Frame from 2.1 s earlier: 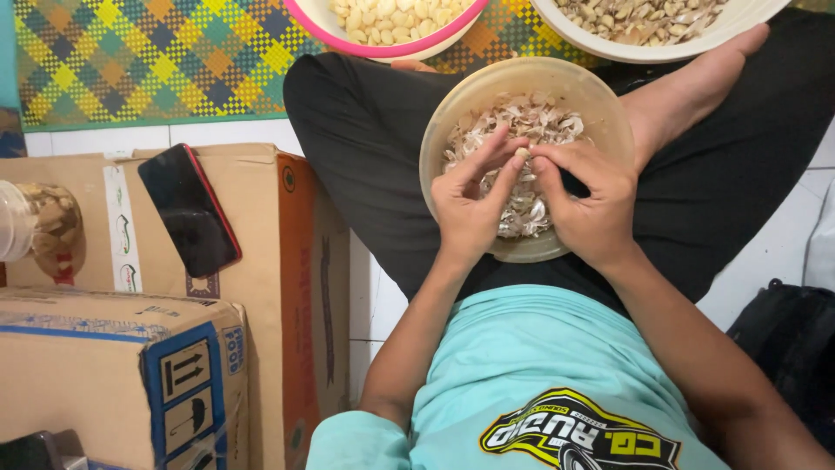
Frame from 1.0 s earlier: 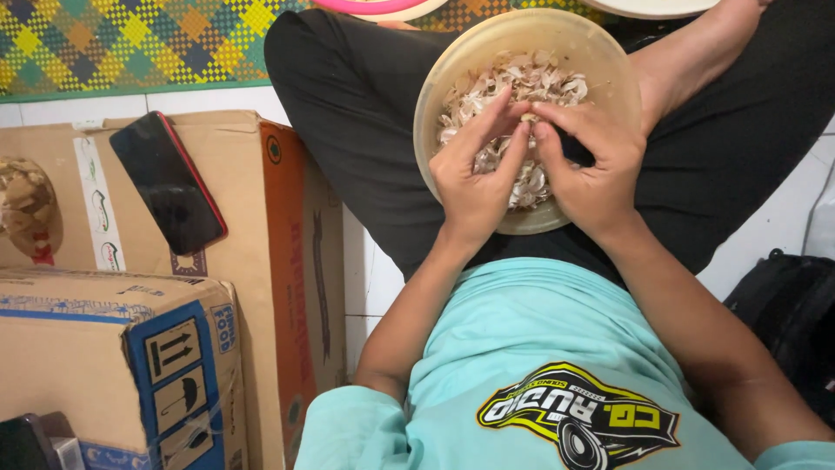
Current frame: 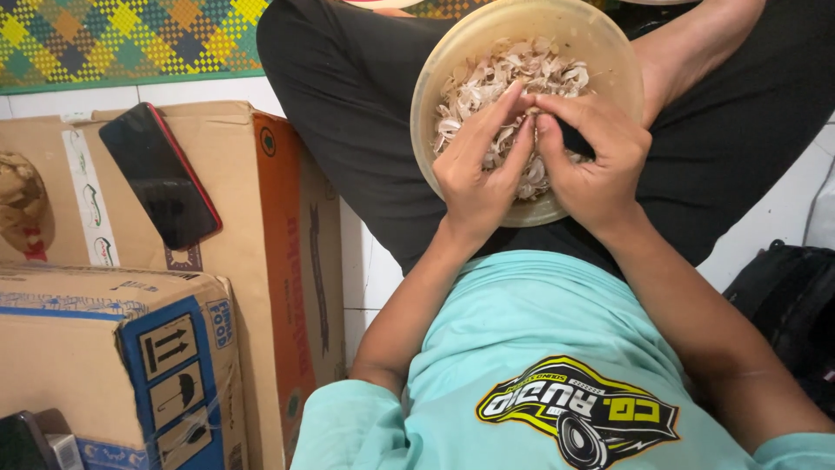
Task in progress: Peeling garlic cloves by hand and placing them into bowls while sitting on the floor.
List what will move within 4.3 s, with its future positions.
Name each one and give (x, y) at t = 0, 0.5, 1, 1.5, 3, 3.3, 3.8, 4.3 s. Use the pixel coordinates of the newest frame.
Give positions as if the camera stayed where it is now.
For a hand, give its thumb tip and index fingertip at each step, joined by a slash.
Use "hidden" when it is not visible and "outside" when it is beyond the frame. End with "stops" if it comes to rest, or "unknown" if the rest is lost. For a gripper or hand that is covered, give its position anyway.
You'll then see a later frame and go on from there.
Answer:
left hand: (531, 117)/(516, 89) (535, 113)/(533, 85) (524, 113)/(525, 89) (524, 121)/(520, 99) (542, 131)/(533, 100) (532, 130)/(528, 95) (512, 114)/(518, 105) (510, 120)/(519, 107)
right hand: (544, 112)/(536, 100) (548, 110)/(542, 99) (539, 114)/(533, 102) (537, 116)/(529, 106) (559, 104)/(551, 104) (574, 104)/(569, 87) (538, 120)/(540, 103) (535, 124)/(533, 114)

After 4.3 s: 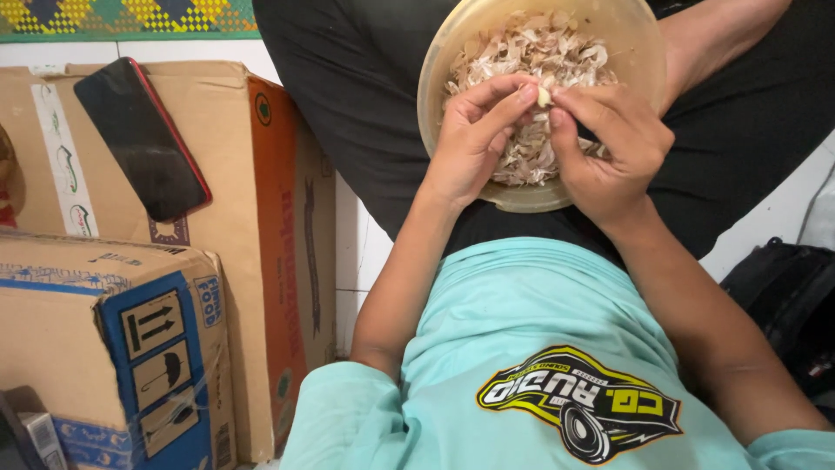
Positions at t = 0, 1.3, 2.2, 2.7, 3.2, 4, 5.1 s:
small garlic clove: (543, 95) (551, 90) (550, 92) (555, 85) (560, 85) (547, 88) (546, 88)
left hand: (529, 96)/(539, 83) (542, 102)/(539, 71) (543, 96)/(531, 59) (552, 98)/(541, 77) (554, 103)/(558, 69) (554, 107)/(542, 77) (542, 98)/(554, 62)
right hand: (558, 101)/(556, 90) (565, 96)/(559, 91) (571, 85)/(561, 93) (574, 83)/(567, 90) (569, 89)/(559, 93) (580, 86)/(581, 58) (570, 83)/(558, 88)

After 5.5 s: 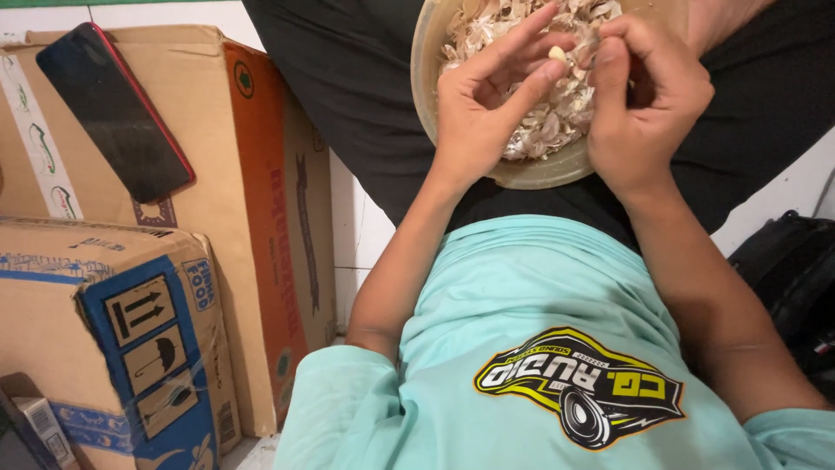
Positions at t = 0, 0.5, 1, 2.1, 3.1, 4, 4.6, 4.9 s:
small garlic clove: (557, 55) (553, 55) (546, 14) hidden hidden hidden hidden hidden
small dark-handled knife: hidden (635, 77) (591, 113) (662, 95) (664, 40) (671, 47) (658, 44) (646, 52)
left hand: (559, 72)/(552, 10) (548, 65)/(552, 32) (549, 18)/outside outside outside outside outside outside
right hand: (614, 37)/(594, 40) (605, 42)/(601, 59) (535, 95)/(563, 105) (630, 51)/(633, 4) (624, 8)/outside (632, 14)/outside (620, 14)/outside (608, 21)/outside

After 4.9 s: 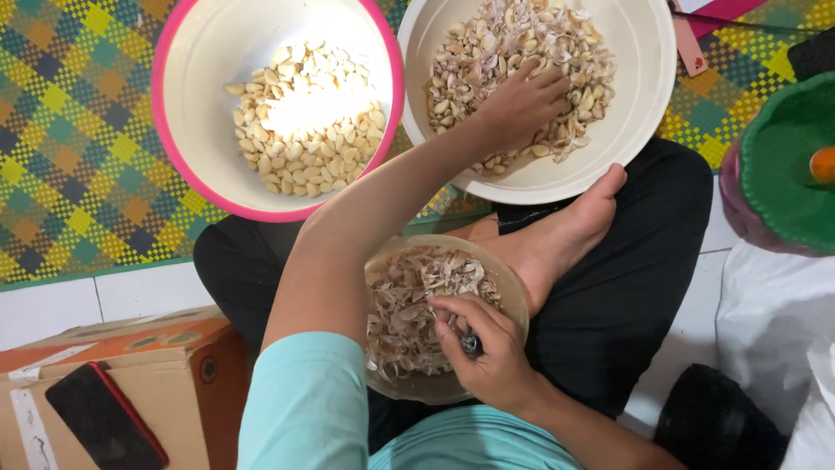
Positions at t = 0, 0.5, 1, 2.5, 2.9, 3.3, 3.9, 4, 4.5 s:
large pale garlic clove: hidden hidden hidden (358, 175) (365, 195) (391, 244) (375, 236) (375, 236) (392, 249)
small dark-handled knife: (470, 342) (470, 345) (522, 306) (457, 228) (423, 219) (423, 258) (435, 256) (427, 246) (429, 260)
left hand: (543, 116)/(569, 103) (537, 129)/(546, 135) (485, 231)/(500, 205) (350, 185)/(360, 161) (339, 198)/(364, 173) (362, 239)/(382, 235) (354, 233)/(383, 219) (354, 232)/(383, 220) (353, 246)/(376, 237)
right hand: (439, 323)/(429, 300) (439, 324)/(429, 299) (489, 290)/(502, 258) (416, 248)/(417, 201) (414, 210)/(418, 188) (419, 246)/(428, 249) (422, 255)/(444, 211) (421, 251)/(431, 218) (424, 258)/(429, 240)

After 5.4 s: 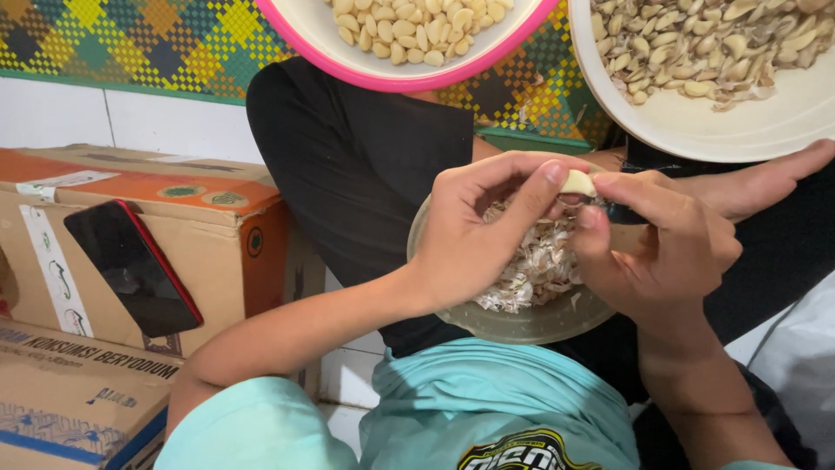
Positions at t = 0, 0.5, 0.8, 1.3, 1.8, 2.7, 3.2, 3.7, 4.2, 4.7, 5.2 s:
translucent beige bowl of garlic skins: (519, 251) (519, 251) (519, 251) (519, 251) (519, 251) (519, 251) (519, 251) (536, 265) (534, 256) (554, 236) (466, 243)
large white basin of unpeeled garlic: (708, 59) (708, 59) (708, 59) (708, 59) (708, 59) (708, 59) (708, 59) (708, 59) (732, 93) (780, 68) (829, 175)
large pale garlic clove: (578, 184) (603, 206) (605, 205) (594, 190) (569, 189) (583, 320) (472, 259) (478, 265) (477, 253) (441, 221) (269, 272)
small dark-handled knife: (600, 205) (623, 214) (624, 214) hidden hidden (636, 344) (684, 82) (643, 141) (614, 126) hidden hidden
left hand: (559, 174)/(585, 171) (591, 224)/(604, 196) (592, 222)/(604, 190) (575, 209)/(593, 178) (560, 209)/(570, 176) (569, 347)/(591, 313) (474, 281)/(493, 243) (486, 287)/(494, 268) (486, 270)/(498, 242) (456, 239)/(459, 203) (275, 321)/(294, 230)
right hand: (597, 204)/(604, 183) (629, 214)/(647, 183) (629, 211)/(630, 198) (620, 200)/(627, 189) (644, 259)/(632, 263) (618, 316)/(606, 296) (604, 107)/(656, 59) (586, 151)/(637, 177) (594, 151)/(588, 98) (606, 150)/(609, 62) (629, 316)/(663, 187)

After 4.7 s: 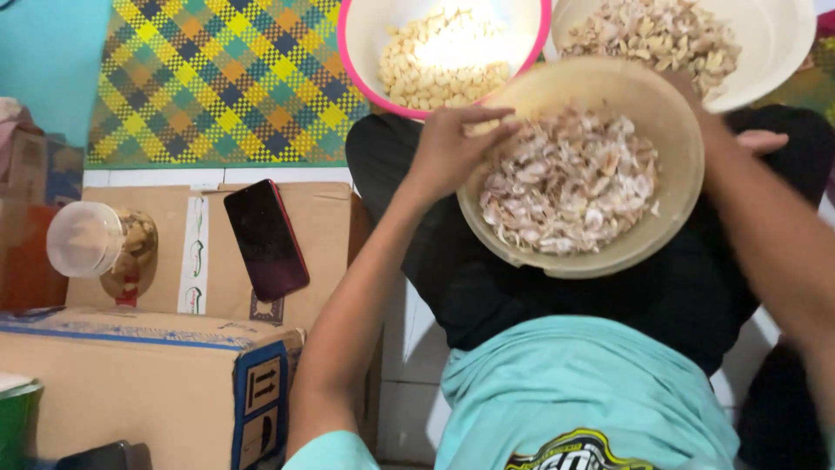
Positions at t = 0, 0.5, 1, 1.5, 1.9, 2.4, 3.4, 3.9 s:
translucent beige bowl of garlic skins: (581, 167) (528, 128) (594, 154) (623, 212) (603, 228) (603, 232) (585, 232) (585, 225)
large white basin of unpeeled garlic: (678, 42) (722, 58) (744, 187) (616, 180) (620, 180) (602, 187) (606, 185) (605, 178)
large pale garlic clove: (509, 120) (442, 75) (499, 97) (555, 158) (557, 177) (555, 166) (507, 134) (480, 135)
small dark-handled knife: hidden hidden hidden (575, 356) (725, 231) (755, 125) (756, 114) (757, 108)
left hand: (520, 127)/(519, 107) (452, 81)/(449, 67) (512, 102)/(500, 92) (566, 160)/(560, 152) (568, 180)/(564, 174) (561, 165)/(555, 158) (514, 137)/(508, 123) (486, 139)/(478, 124)
right hand: (599, 108)/(584, 64) (653, 193)/(641, 111) (583, 302)/(537, 266) (546, 362)/(530, 346) (653, 207)/(670, 203) (712, 110)/(762, 101) (727, 97)/(759, 110) (710, 92)/(725, 80)

